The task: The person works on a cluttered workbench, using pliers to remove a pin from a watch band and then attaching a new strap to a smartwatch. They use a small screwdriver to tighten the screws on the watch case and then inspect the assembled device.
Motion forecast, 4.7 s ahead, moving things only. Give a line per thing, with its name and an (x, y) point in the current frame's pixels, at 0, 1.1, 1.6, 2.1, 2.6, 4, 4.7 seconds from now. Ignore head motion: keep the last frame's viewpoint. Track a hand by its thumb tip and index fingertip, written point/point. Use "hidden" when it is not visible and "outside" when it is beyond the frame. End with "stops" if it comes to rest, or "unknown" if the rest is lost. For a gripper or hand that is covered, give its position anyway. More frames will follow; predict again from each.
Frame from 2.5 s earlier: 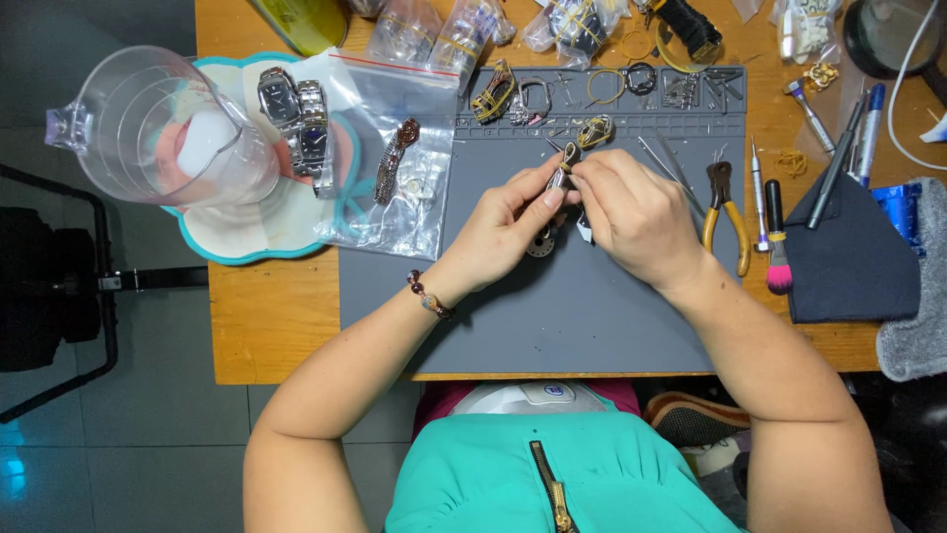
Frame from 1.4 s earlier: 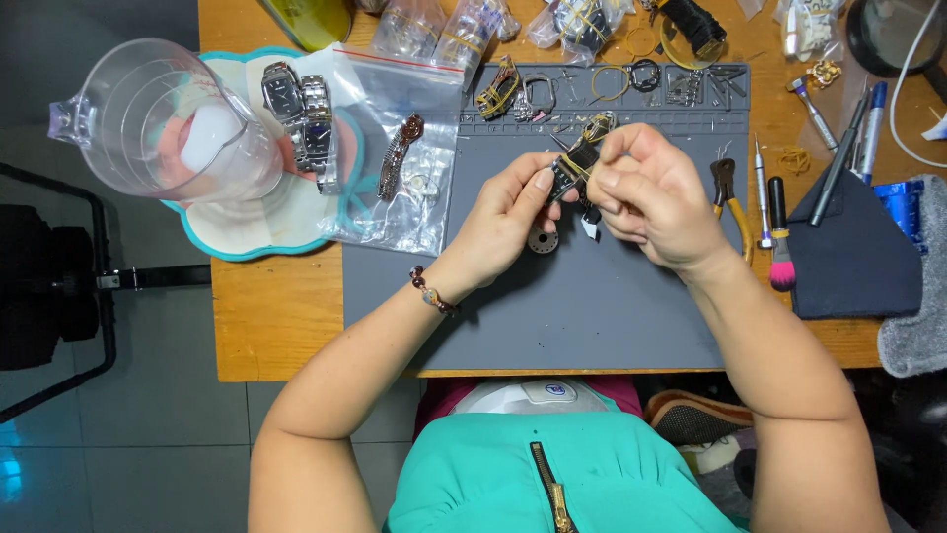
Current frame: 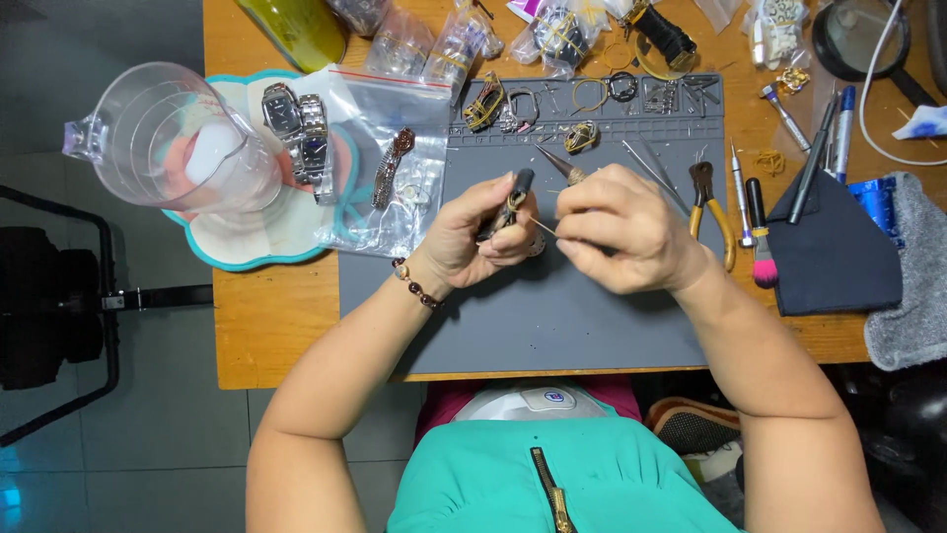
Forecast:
rectangular watch with black and tan leather strap: (506, 207) (522, 186) (544, 202) (542, 172) (494, 136) (482, 127) (516, 177)
yellow rubber band: (533, 221) (545, 175) (566, 198) (548, 175) (525, 169) (587, 99) (563, 92)
yellow rubber band: hidden hidden hidden hidden hidden (482, 118) (535, 159)
left hand: (511, 179)/(532, 213) (519, 181)/(544, 175) (539, 208)/(569, 198) (535, 183)/(546, 181) (488, 148)/(504, 144) (485, 141)/(467, 133) (508, 168)/(540, 154)
right hand: (562, 239)/(559, 237) (558, 207)/(554, 176) (604, 170)/(592, 171) (568, 188)/(563, 184) (560, 221)/(561, 227) (584, 91)/(583, 94) (554, 174)/(544, 167)

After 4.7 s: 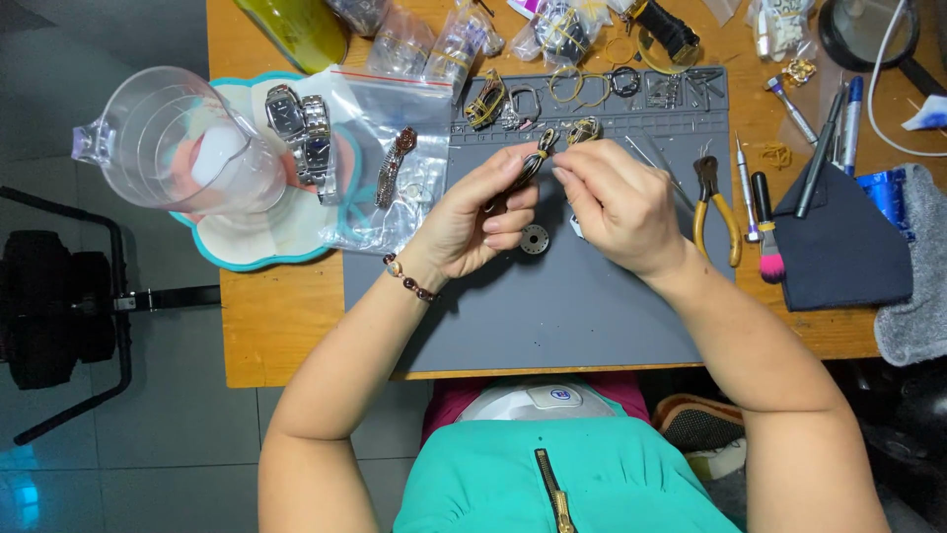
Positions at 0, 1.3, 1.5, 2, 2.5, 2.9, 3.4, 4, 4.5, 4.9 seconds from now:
rectangular watch with black and tan leather strap: (521, 172) (531, 181) (534, 179) (541, 181) (538, 183) (535, 174) (537, 176) (527, 177) (532, 179) (535, 152)
yellow rubber band: (540, 152) (546, 166) (549, 167) (553, 176) (553, 174) (549, 163) (548, 164) (551, 166) (553, 170) (546, 152)
left hand: (513, 162)/(545, 147) (545, 191)/(545, 169) (553, 189)/(555, 171) (552, 193)/(549, 184) (556, 190)/(547, 186) (552, 180)/(540, 172) (549, 183)/(537, 173) (548, 182)/(537, 175) (546, 183)/(545, 182) (524, 162)/(547, 153)
right hand: (559, 168)/(548, 160) (569, 170)/(560, 150) (573, 174)/(557, 147) (578, 176)/(552, 158) (573, 179)/(555, 159) (570, 165)/(557, 165) (559, 169)/(552, 163) (575, 168)/(570, 168) (585, 177)/(583, 188) (579, 166)/(578, 168)

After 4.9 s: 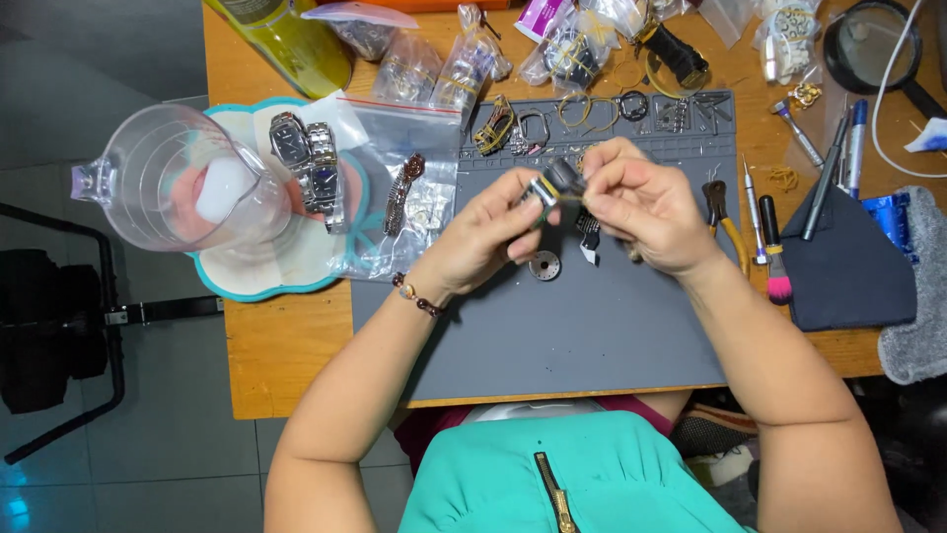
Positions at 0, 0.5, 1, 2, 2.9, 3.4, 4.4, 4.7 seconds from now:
rectangular watch with black and tan leather strap: (547, 190) (569, 226) (543, 189) (544, 205) (568, 240) (509, 165) (519, 170) (571, 232)
yellow rubber band: (558, 190) (583, 219) (555, 188) (558, 196) (592, 223) (535, 185) (543, 207) (592, 211)
left hand: (537, 201)/(559, 190) (571, 242)/(581, 230) (544, 203)/(558, 198) (550, 209)/(554, 199) (572, 251)/(581, 238) (509, 174)/(521, 166) (519, 180)/(533, 171) (559, 237)/(582, 227)
right hand: (591, 204)/(590, 205) (612, 200)/(597, 200) (567, 226)/(576, 225) (570, 239)/(561, 218) (627, 168)/(611, 167) (567, 227)/(548, 203) (567, 252)/(558, 259) (612, 179)/(597, 190)

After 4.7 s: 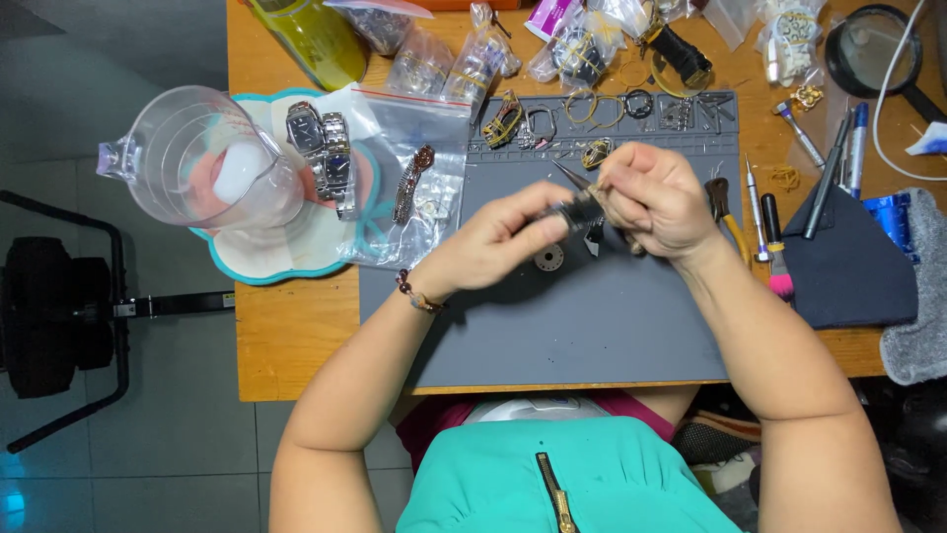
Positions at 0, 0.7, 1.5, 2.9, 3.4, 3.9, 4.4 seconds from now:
rectangular watch with black and tan leather strap: (574, 216) (534, 165) (542, 208) (575, 191) (562, 195) (551, 176) (539, 187)
yellow rubber band: (595, 198) (597, 118) stops
left hand: (562, 221)/(585, 213) (529, 168)/(548, 161) (523, 162)/(572, 197) (559, 198)/(579, 180) (555, 204)/(571, 168) (542, 194)/(545, 149) (528, 165)/(542, 134)
right hand: (614, 169)/(600, 180) (654, 124)/(637, 143) (536, 212)/(543, 181) (602, 178)/(599, 140) (583, 180)/(582, 150) (567, 190)/(579, 163) (559, 192)/(557, 180)

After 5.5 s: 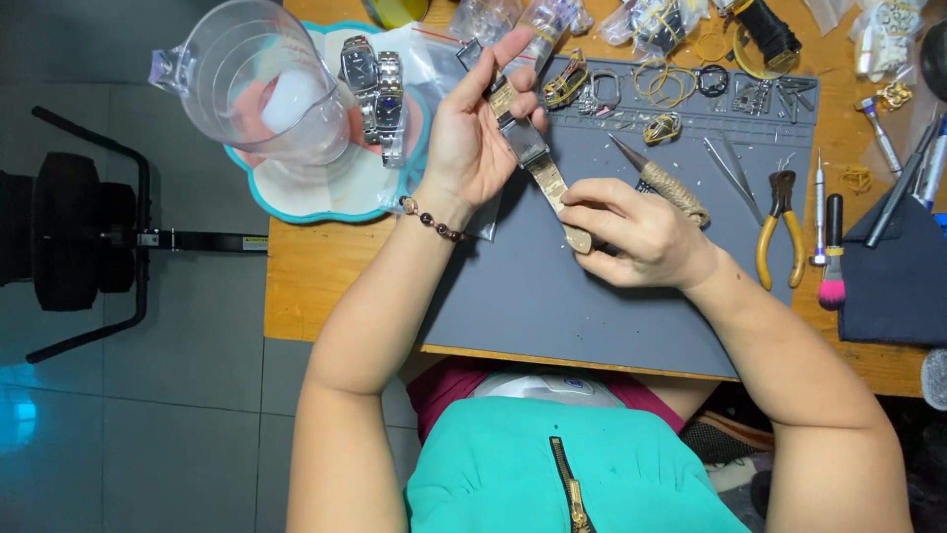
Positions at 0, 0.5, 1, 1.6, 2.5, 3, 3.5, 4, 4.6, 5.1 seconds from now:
rectangular watch with black and tan leather strap: (524, 142) (534, 157) (245, 464) (401, 351) (607, 256) (610, 232) (623, 235) (632, 219) (618, 219) (610, 222)
slim dark metal pry tool: (903, 178) (903, 178) (903, 178) (903, 178) (903, 178) (903, 178) (903, 178) (914, 179) (802, 206) (693, 225)
left hand: (488, 56)/(526, 31) (502, 67)/(545, 42) (177, 416)/(202, 454) (364, 307)/(381, 276) (601, 179)/(621, 193) (608, 169)/(586, 168) (631, 256)/(630, 214) (631, 244)/(633, 195) (617, 244)/(621, 196) (607, 245)/(617, 198)
right hand: (579, 237)/(566, 213) (583, 197)/(576, 161) (333, 455)/(320, 458) (464, 435)/(446, 440) (614, 342)/(590, 347) (627, 308)/(598, 324) (648, 314)/(616, 323) outside (814, 197)/(817, 172) (716, 242)/(710, 213)

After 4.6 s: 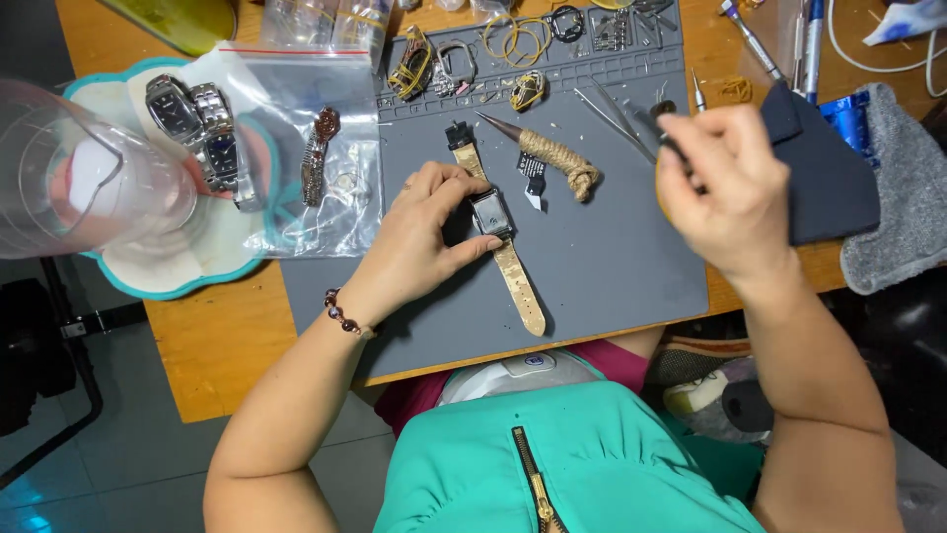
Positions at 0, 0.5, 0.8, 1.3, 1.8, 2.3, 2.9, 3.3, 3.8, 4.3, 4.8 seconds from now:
rectangular watch with black and tan leather strap: (491, 216) (485, 220) (481, 225) (482, 228) (482, 227) (480, 225) (480, 226) (479, 233) stops
slim dark metal pry tool: (673, 148) (570, 199) (541, 234) (540, 241) (540, 239) (538, 240) (538, 244) (542, 223) stops
left hand: (497, 242)/(488, 191) (490, 244)/(484, 194) (487, 251)/(482, 203) (489, 253)/(479, 209) (487, 253)/(478, 209) (487, 252)/(478, 205) (488, 250)/(476, 207) (474, 253)/(491, 204) stops
right hand: (670, 146)/(663, 121) (586, 218)/(572, 191) (561, 249)/(539, 236) (562, 252)/(541, 244) (564, 248)/(538, 242) (565, 252)/(535, 243) (558, 253)/(535, 247) (562, 233)/(543, 224) (552, 235)/(534, 227) stops

